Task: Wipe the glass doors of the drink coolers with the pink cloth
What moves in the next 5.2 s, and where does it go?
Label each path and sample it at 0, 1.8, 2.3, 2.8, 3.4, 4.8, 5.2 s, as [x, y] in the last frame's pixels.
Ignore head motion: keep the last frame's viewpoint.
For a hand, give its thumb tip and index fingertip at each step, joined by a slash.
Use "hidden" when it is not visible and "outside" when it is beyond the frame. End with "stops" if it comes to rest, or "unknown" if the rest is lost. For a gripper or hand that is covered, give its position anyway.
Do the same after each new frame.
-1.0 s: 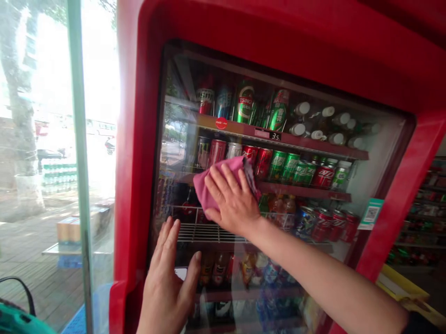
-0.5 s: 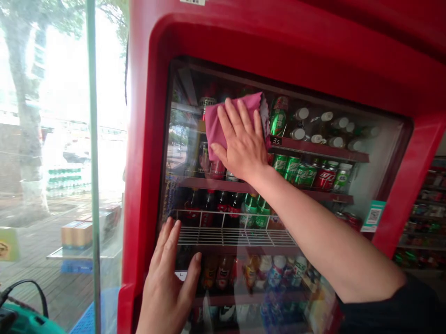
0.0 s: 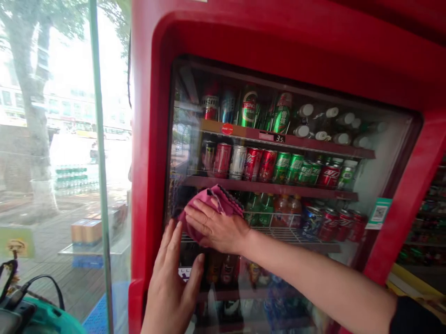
pink cleaning cloth: [211, 210] [216, 220] [295, 228] [343, 227] [356, 235] [218, 231] [191, 235]
right hand: [196, 236]/[184, 213] [198, 242]/[201, 217] [279, 236]/[283, 216] [330, 237]/[332, 219] [335, 241]/[359, 229] [192, 251]/[207, 227] [161, 255]/[167, 231]

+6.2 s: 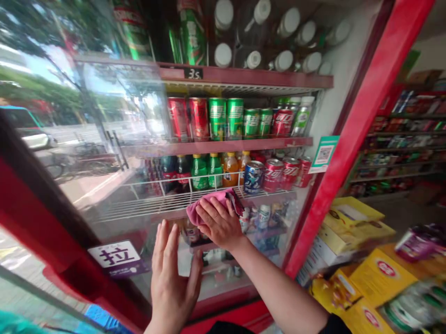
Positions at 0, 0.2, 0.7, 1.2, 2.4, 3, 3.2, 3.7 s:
pink cleaning cloth: [215, 207] [241, 202] [292, 196] [298, 197] [156, 218] [122, 226] [141, 222] [205, 212]
left hand: [196, 253]/[177, 228] [219, 250]/[205, 224] [258, 249]/[249, 222] [236, 248]/[226, 223] [133, 271]/[101, 254] [127, 277]/[93, 259] [140, 273]/[108, 254] [190, 260]/[174, 235]
right hand: [198, 226]/[195, 208] [226, 219]/[225, 202] [277, 208]/[278, 193] [278, 208]/[298, 193] [138, 241]/[126, 226] [113, 258]/[90, 256] [136, 253]/[113, 249] [198, 239]/[181, 233]

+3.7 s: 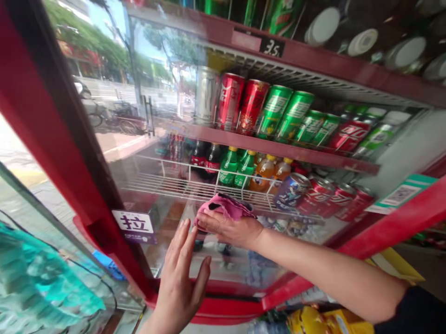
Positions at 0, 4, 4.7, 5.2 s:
pink cleaning cloth: [226, 211] [364, 89] [348, 115] [368, 108]
right hand: [213, 236]/[198, 224] [312, 118]/[361, 47] [301, 133]/[354, 80] [315, 141]/[354, 86]

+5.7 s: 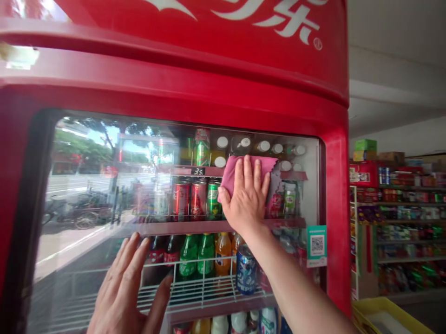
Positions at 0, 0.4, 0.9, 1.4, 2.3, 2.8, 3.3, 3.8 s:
pink cleaning cloth: [249, 176] [241, 183] [218, 176] [219, 183] [172, 184] [103, 184] [112, 178] [67, 187]
left hand: [163, 279]/[147, 240] [170, 270]/[156, 231] [134, 266]/[111, 227] [129, 265]/[106, 227] [47, 293]/[7, 251] outside outside outside
right hand: [221, 188]/[237, 160] [222, 207]/[222, 176] [190, 184]/[208, 155] [193, 200]/[200, 167] [145, 207]/[150, 172] [64, 212]/[71, 171] [82, 196]/[88, 159] [21, 219]/[25, 178]

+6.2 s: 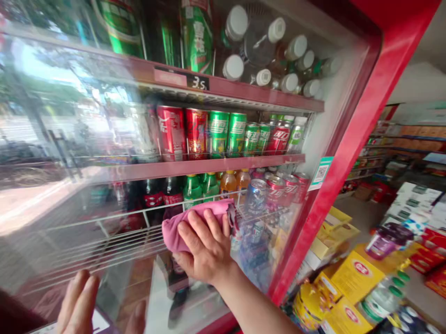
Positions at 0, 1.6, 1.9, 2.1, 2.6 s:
pink cleaning cloth: [200, 225] [189, 191] [124, 203] [41, 218] [43, 259]
right hand: [174, 252]/[176, 223] [150, 216]/[185, 177] [89, 231]/[114, 186] outside/[9, 200] outside

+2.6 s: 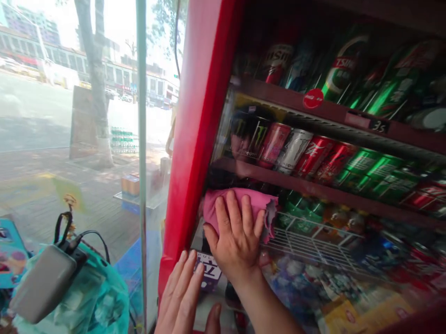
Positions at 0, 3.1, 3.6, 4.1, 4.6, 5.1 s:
pink cleaning cloth: [240, 212] [362, 267] [412, 280] outside [434, 272] outside
right hand: [208, 224]/[217, 199] [346, 280]/[357, 262] [382, 288]/[404, 271] [432, 256]/outside outside outside

